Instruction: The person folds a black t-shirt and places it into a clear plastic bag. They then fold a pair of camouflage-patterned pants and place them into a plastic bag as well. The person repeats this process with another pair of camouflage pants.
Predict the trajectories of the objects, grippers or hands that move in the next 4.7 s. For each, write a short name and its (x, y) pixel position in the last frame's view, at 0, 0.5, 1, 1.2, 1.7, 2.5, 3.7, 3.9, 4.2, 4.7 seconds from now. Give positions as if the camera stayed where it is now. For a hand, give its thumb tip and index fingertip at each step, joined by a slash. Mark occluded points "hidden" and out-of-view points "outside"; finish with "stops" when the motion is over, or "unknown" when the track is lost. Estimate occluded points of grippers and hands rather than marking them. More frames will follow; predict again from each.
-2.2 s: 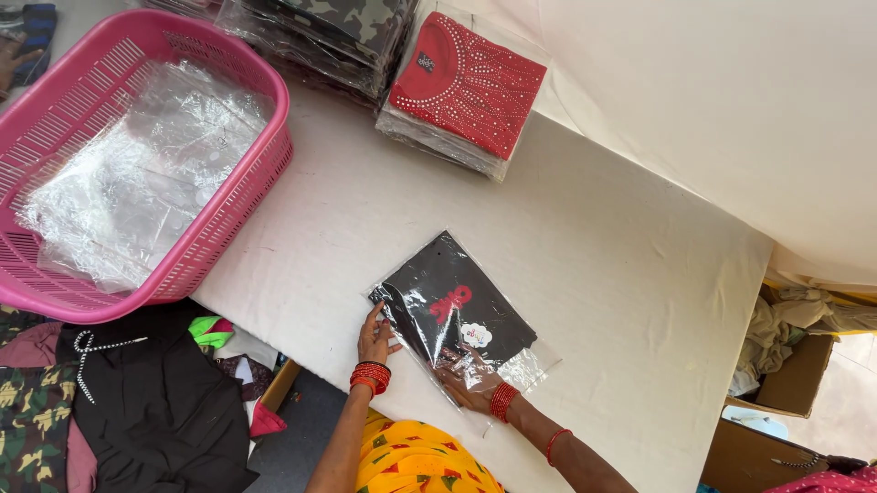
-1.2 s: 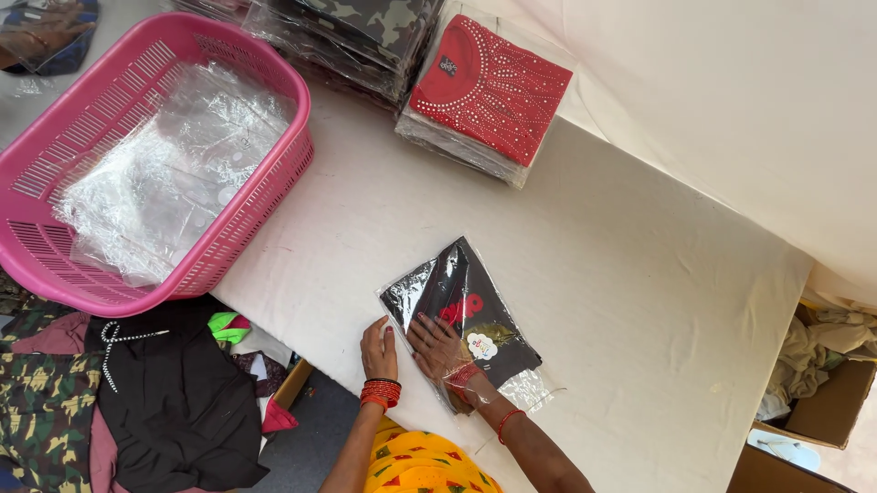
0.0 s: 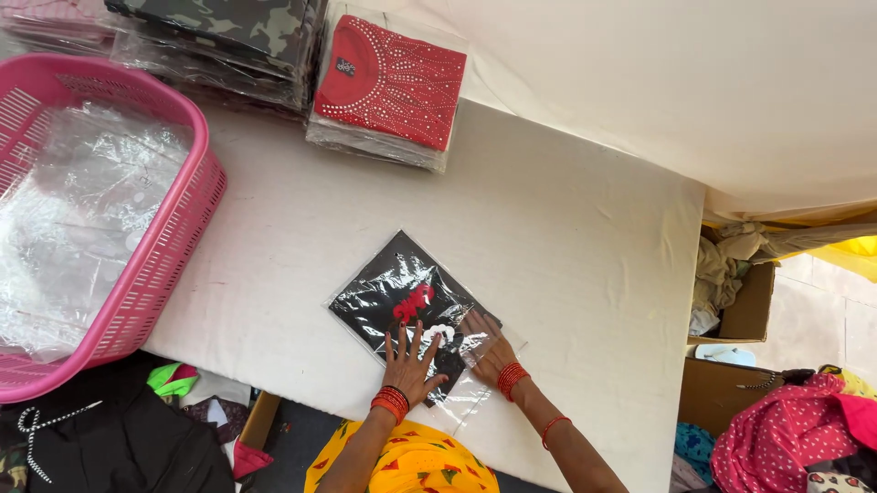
black OMG t-shirt in clear plastic bag: (414, 312) (411, 304) (413, 303) (417, 301) (418, 307) (426, 316) (414, 312) (393, 315) (383, 320) (373, 325)
left hand: (447, 373)/(440, 329) (413, 375)/(433, 331) (393, 357)/(377, 338) (401, 371)/(373, 346) (368, 377)/(361, 348) (373, 375)/(371, 372) (351, 349)/(345, 346) (323, 328)/(319, 325) (315, 311)/(302, 285) (386, 353)/(363, 322)
right hand: (460, 353)/(459, 320) (455, 342)/(469, 314) (510, 355)/(508, 349) (489, 338)/(496, 336) (480, 372)/(481, 369) (474, 384)/(479, 379) (449, 391)/(448, 388) (403, 398)/(402, 397) (372, 400)/(373, 397) (460, 295)/(467, 276)

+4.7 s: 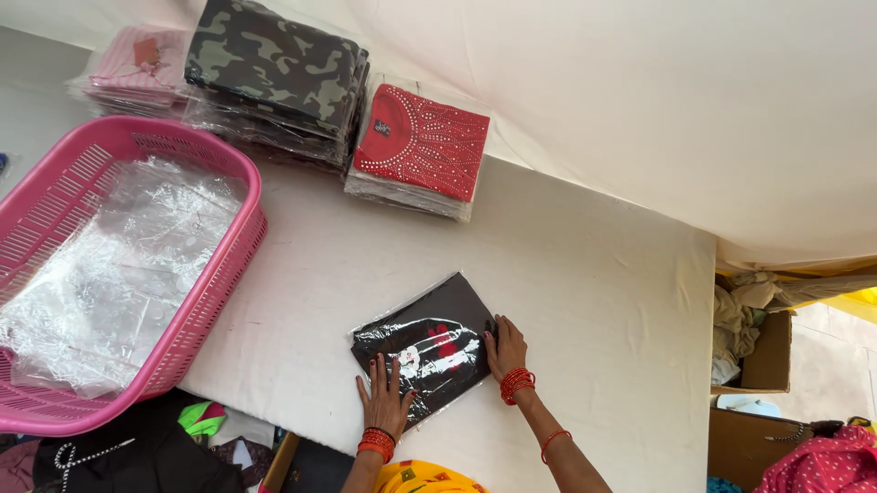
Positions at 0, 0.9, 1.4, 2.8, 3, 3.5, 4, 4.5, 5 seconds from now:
black OMG t-shirt in clear plastic bag: (428, 345) (433, 365) (430, 307) (427, 144) (427, 146) (413, 143) stops
left hand: (414, 389)/(393, 358) (366, 372)/(372, 374) (363, 298)/(366, 300) (411, 130)/(404, 103) (411, 130)/(403, 103) unknown
right hand: (488, 333)/(495, 315) (496, 351)/(493, 341) (493, 310)/(498, 294) (464, 134)/(479, 120) (470, 133)/(482, 122) (487, 307)/(500, 286) (500, 404)/(509, 383) (508, 404)/(512, 380) (501, 417)/(511, 396)

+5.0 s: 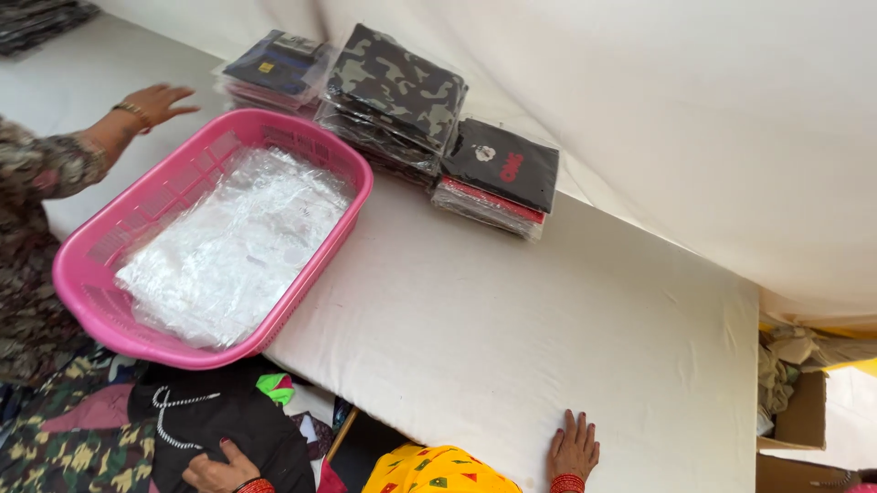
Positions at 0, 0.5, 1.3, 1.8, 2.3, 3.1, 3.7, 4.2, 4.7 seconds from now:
camouflage drawstring pants: (85, 449) (85, 449) (85, 449) (125, 404) (160, 365) (551, 309) (557, 357) (547, 342) (545, 307)
left hand: (228, 439)/(215, 460) (238, 433)/(234, 431) (272, 419)/(263, 402) unknown
right hand: (561, 428)/(571, 409) (559, 431)/(568, 410) (564, 427)/(573, 406) (559, 425)/(569, 404) (558, 426)/(568, 406) (533, 361)/(523, 346) (610, 418)/(603, 413) (604, 361)/(614, 369) (502, 409)/(494, 400)

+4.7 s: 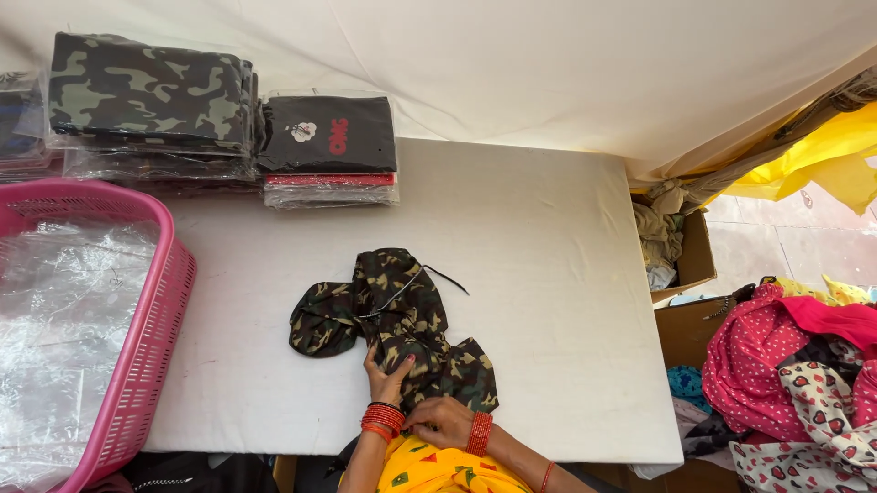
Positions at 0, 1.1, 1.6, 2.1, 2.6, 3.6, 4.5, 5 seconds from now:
camouflage drawstring pants: (404, 336) (473, 348) (546, 317) (493, 215) (455, 314) (451, 297) (190, 412) (400, 231)
left hand: (412, 357)/(379, 342) (437, 305)/(441, 226) (497, 260)/(514, 255) (410, 105)/(414, 88) (345, 371)/(377, 364) (429, 355)/(411, 296) unknown
right hand: (421, 419)/(410, 414) (581, 305)/(559, 304) (775, 188)/(757, 182) (675, 110)/(673, 105) (518, 392)/(503, 386) (428, 337)/(411, 332) (442, 375)/(436, 355) (620, 278)/(630, 266)

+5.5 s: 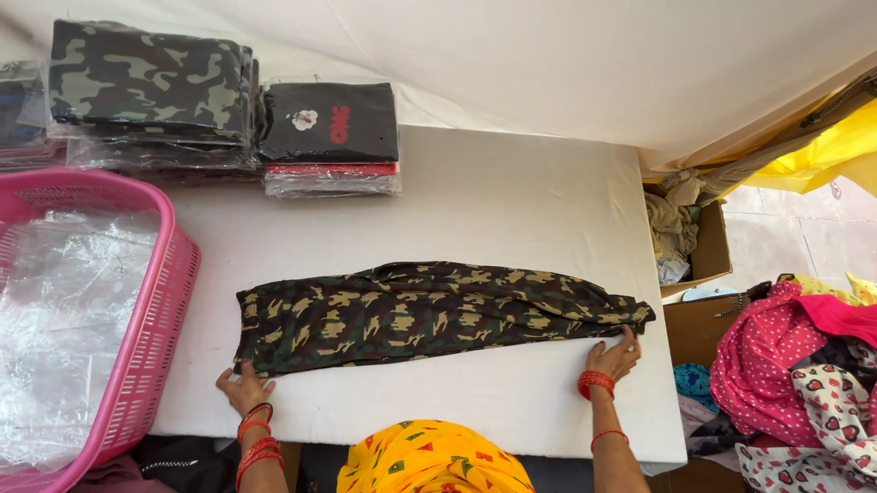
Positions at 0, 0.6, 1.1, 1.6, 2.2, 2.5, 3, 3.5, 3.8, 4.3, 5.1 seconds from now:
camouflage drawstring pants: (432, 315) (436, 319) (460, 338) (456, 337) (432, 300) (431, 293) (425, 294) (420, 294) (424, 297) (406, 302) (401, 295)
left hand: (243, 364)/(228, 369) (266, 371)/(236, 353) (296, 373)/(272, 381) (277, 282)/(274, 265) (277, 262)/(276, 251) (323, 306)/(316, 281) (336, 314)/(340, 308) (286, 366)/(253, 376) (293, 373)/(258, 379) (246, 370)/(220, 367) (420, 358)/(415, 328)
right hand: (602, 343)/(628, 325) (616, 327)/(615, 319) (488, 382)/(493, 359) (505, 350)/(501, 333) (607, 220)/(620, 204) (545, 269)/(552, 249) (604, 352)/(635, 343) (628, 348)/(662, 353) (645, 348)/(682, 361) (639, 359)/(664, 355) (431, 369)/(437, 333)

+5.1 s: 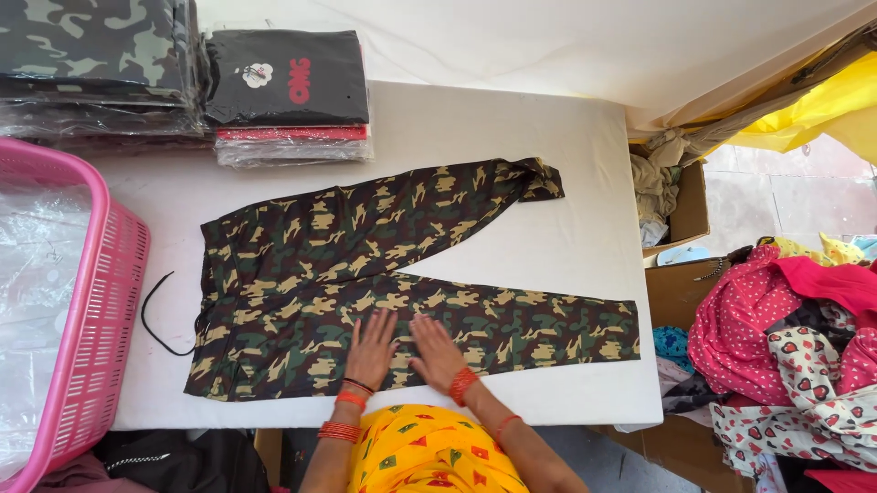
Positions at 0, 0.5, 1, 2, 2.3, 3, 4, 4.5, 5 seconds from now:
camouflage drawstring pants: (377, 279) (377, 279) (377, 279) (373, 269) (381, 275) (398, 323) (400, 328) stops
left hand: (398, 343)/(392, 312) (291, 327)/(265, 305) (417, 327)/(412, 295) (261, 225)/(258, 188) (250, 220)/(247, 211) (238, 376)/(240, 367) (219, 375)/(209, 366) (226, 376)/(212, 364) (396, 340)/(389, 308)
right hand: (411, 355)/(416, 317) (616, 315)/(642, 297) (448, 343)/(451, 309) (541, 182)/(549, 177) (586, 165)/(587, 161) (635, 314)/(636, 308) (631, 339)/(648, 337) (636, 342)/(651, 341) (398, 357)/(401, 319)

